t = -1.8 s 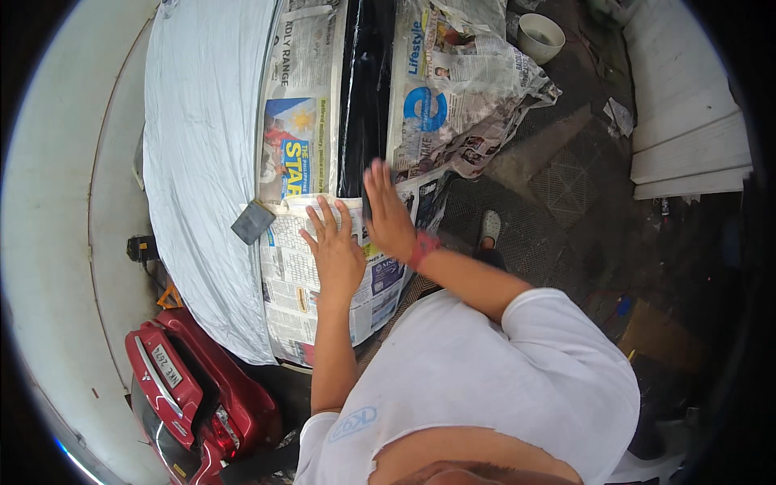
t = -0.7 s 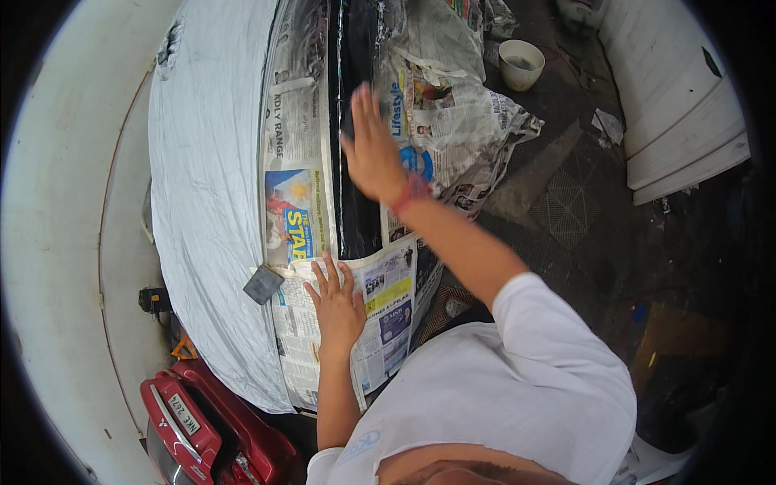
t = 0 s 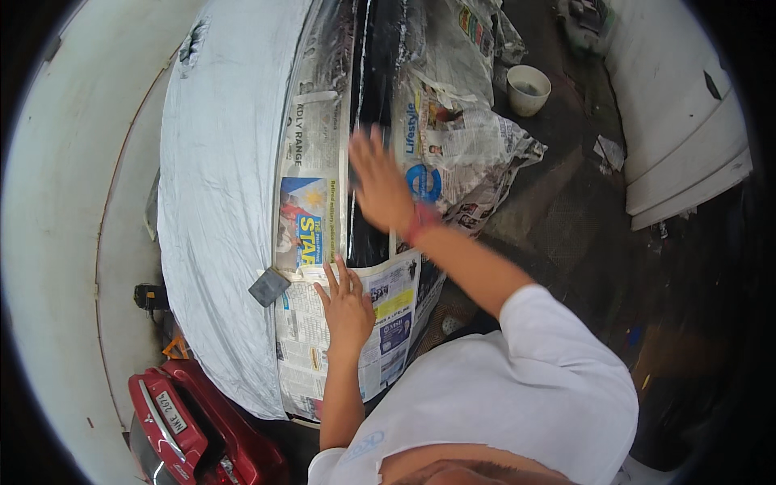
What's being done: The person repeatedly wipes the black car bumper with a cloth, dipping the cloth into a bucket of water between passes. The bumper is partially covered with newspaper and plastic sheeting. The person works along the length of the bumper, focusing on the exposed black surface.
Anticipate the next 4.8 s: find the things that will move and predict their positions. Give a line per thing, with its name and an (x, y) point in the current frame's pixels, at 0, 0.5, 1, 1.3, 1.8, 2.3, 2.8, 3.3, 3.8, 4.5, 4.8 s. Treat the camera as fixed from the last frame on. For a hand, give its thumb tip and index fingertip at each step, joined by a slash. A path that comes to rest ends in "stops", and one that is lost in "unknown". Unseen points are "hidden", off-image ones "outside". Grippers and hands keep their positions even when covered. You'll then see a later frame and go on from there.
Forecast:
small dark sanding pad: (378, 136) (376, 137) (368, 145) (382, 74) (371, 74) (369, 60) (358, 56) (361, 49) (366, 95) (385, 70) (383, 110)
left hand: (364, 297)/(350, 272) (371, 297)/(354, 269) (375, 296)/(354, 269) (377, 296)/(357, 268) (377, 295)/(356, 268) (378, 298)/(355, 274) (374, 302)/(346, 276) (379, 302)/(347, 281) (379, 303)/(348, 280) (372, 301)/(350, 276) (372, 301)/(350, 275)
right hand: (350, 185)/(352, 141) (359, 166)/(361, 127) (352, 181)/(350, 140) (363, 92)/(370, 56) (358, 110)/(357, 71) (353, 84)/(353, 48) (343, 85)/(343, 47) (351, 74)/(343, 36) (363, 136)/(348, 98) (366, 87)/(381, 51) (364, 122)/(376, 80)

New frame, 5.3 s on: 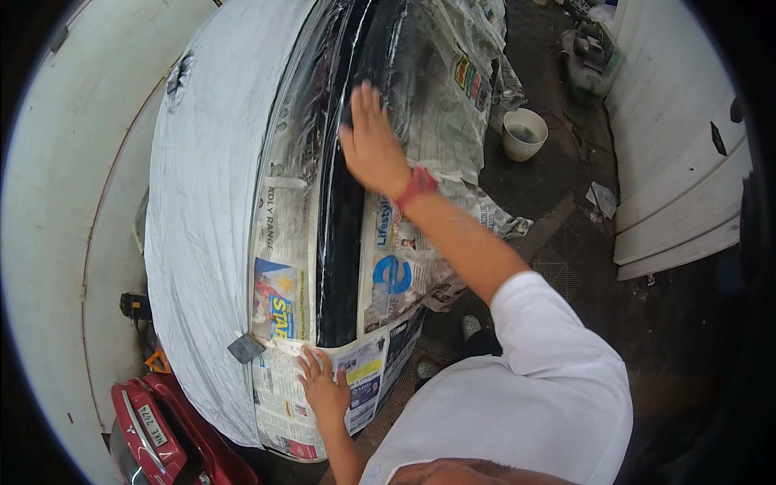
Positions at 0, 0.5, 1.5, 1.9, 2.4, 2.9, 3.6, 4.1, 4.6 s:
small dark sanding pad: (361, 113) (372, 32) outside (332, 291) (340, 321) (371, 297) (583, 241) (622, 232) (575, 178)
left hand: (342, 372)/(319, 349) (343, 376)/(319, 352) (345, 374)/(320, 349) (344, 370)/(320, 347) (343, 364)/(321, 341) (391, 365)/(363, 342) (582, 256)/(579, 248) (473, 65)/(457, 45) (409, 11)/outside
right hand: (341, 130)/(361, 90) (351, 41)/(370, 17) (360, 7)/outside (353, 322)/(322, 296) (355, 339)/(327, 318) (382, 309)/(365, 281) (584, 242)/(579, 225) (624, 222)/(621, 219) (574, 175)/(568, 172)

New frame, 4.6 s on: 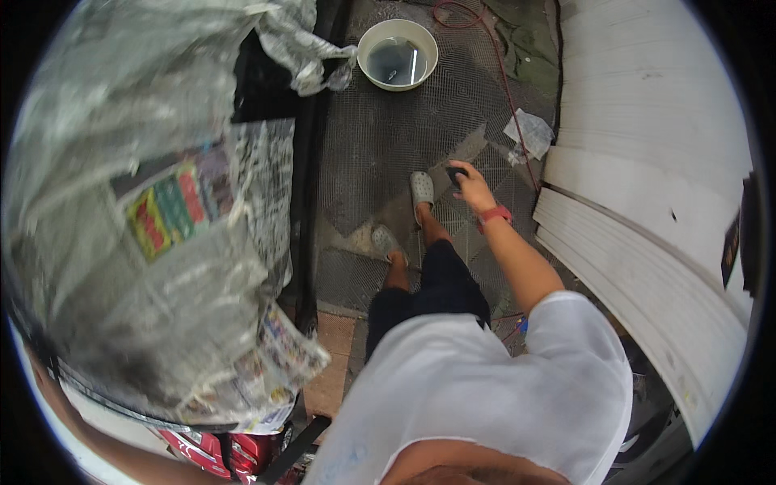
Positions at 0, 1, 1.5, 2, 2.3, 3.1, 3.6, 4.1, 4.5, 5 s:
small dark sanding pad: (456, 176) (407, 165) (391, 162) (393, 152) (403, 132) (86, 394) (100, 401) (179, 407) (209, 414) (189, 416)
white plastic bucket: (396, 56) (393, 85) (391, 123) stops
left hand: (50, 318)/(25, 319) (144, 225)/(114, 220) (136, 207)/(107, 201) (110, 211)/(83, 202) (55, 317)/(35, 314) (106, 372)/(86, 375) (213, 406)/(197, 409) (355, 418)/(361, 421) (370, 408)/(378, 407) (337, 410)/(340, 407)
right hand: (456, 172)/(448, 162) (392, 133)/(394, 134) (394, 169)/(393, 165) (397, 147)/(396, 148) (403, 121)/(402, 123) (89, 399)/(81, 388) (95, 410)/(91, 402) (194, 404)/(176, 412) (226, 411)/(209, 416) (200, 410)/(180, 416)

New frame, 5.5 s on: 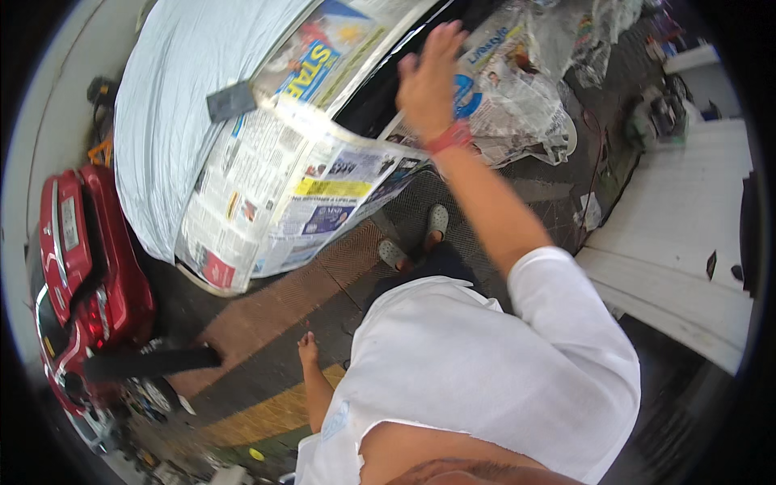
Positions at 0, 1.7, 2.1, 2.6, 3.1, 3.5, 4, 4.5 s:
small dark sanding pad: (433, 58) outside outside outside outside outside outside hidden
left hand: (310, 331)/(308, 334) (305, 322)/(301, 323) (311, 317)/(309, 325) (315, 311)/(311, 313) (327, 327)/(324, 329) (325, 321)/(323, 323) (340, 310)/(336, 314) (348, 293)/(339, 295)
right hand: (398, 67)/(431, 33) (433, 11)/outside outside (446, 13)/outside outside outside outside outside

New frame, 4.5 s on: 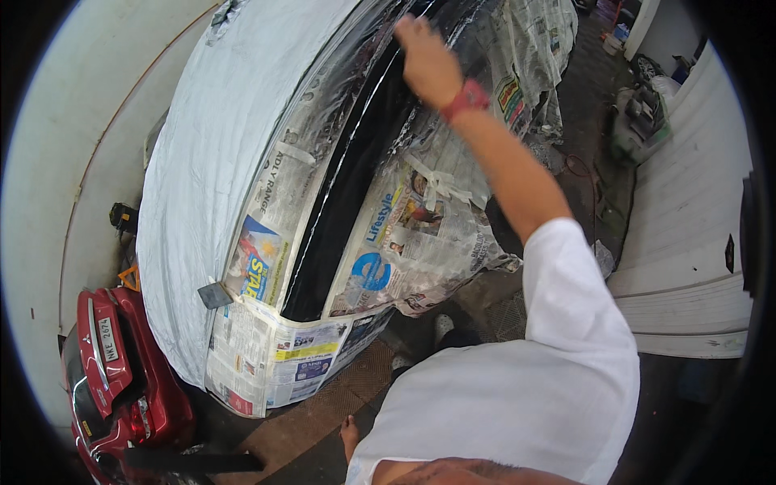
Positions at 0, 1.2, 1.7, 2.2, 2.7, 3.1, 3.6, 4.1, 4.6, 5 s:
small dark sanding pad: hidden hidden (418, 51) (378, 144) (369, 165) (306, 288) (307, 342) (308, 273) (319, 263) (314, 262)
left hand: (352, 412)/(347, 413) (349, 405)/(346, 408) (340, 399)/(338, 401) (343, 403)/(339, 404) (345, 412)/(343, 413) (338, 394)/(333, 387) (309, 374)/(311, 350) (335, 271)/(304, 248) (330, 263)/(296, 257) (327, 255)/(294, 249)
right hand: (415, 59)/(398, 33) (407, 79)/(408, 48) (390, 69)/(415, 43) (358, 169)/(376, 130) (356, 194)/(354, 157) (322, 296)/(295, 274) (312, 338)/(295, 325) (459, 322)/(460, 307) (546, 338)/(548, 333) (521, 309)/(524, 302)

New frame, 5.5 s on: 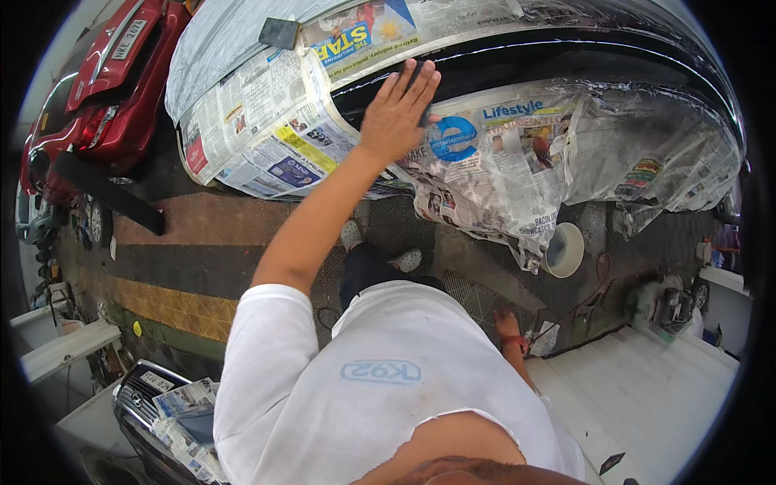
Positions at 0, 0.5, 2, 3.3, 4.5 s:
small dark sanding pad: (412, 99) (449, 93) hidden hidden hidden
left hand: (430, 120)/(433, 79) (452, 121)/(475, 88) (354, 100)/(400, 96) (323, 111)/(360, 121) (335, 107)/(374, 118)
right hand: (491, 311)/(497, 308) (481, 297)/(487, 291) (445, 322)/(448, 322) (359, 315)/(361, 317) (383, 301)/(388, 299)

